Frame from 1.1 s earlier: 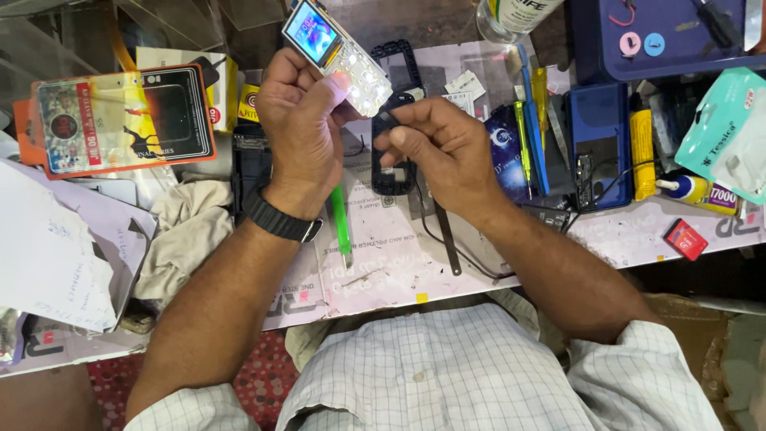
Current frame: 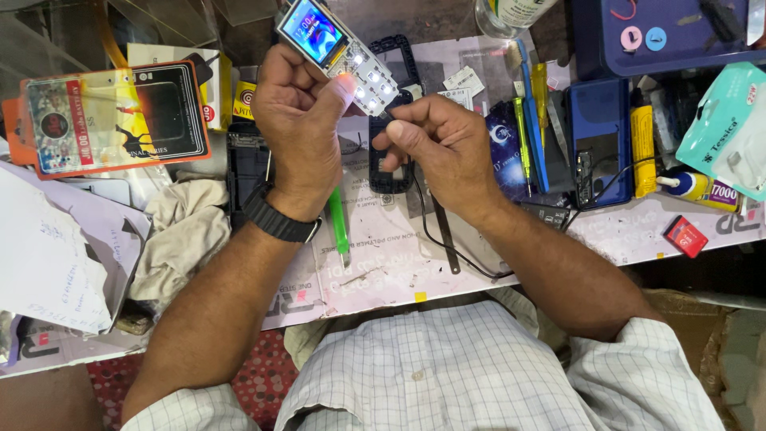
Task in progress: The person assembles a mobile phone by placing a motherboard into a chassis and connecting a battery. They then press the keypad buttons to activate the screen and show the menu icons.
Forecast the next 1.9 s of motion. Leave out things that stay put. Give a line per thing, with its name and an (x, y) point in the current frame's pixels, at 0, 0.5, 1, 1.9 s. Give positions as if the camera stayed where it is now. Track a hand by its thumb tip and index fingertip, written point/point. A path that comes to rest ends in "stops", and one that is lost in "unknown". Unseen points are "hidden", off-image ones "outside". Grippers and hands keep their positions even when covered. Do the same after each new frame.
caseless keypad phone with lit screen: (339, 56) (348, 60) (352, 54) (359, 63)
left hand: (344, 75)/(326, 59) (356, 78)/(338, 68) (359, 76)/(338, 64) (362, 85)/(348, 59)
right hand: (399, 126)/(391, 119) (400, 126)/(396, 122) (386, 136)/(393, 124) (393, 126)/(388, 111)

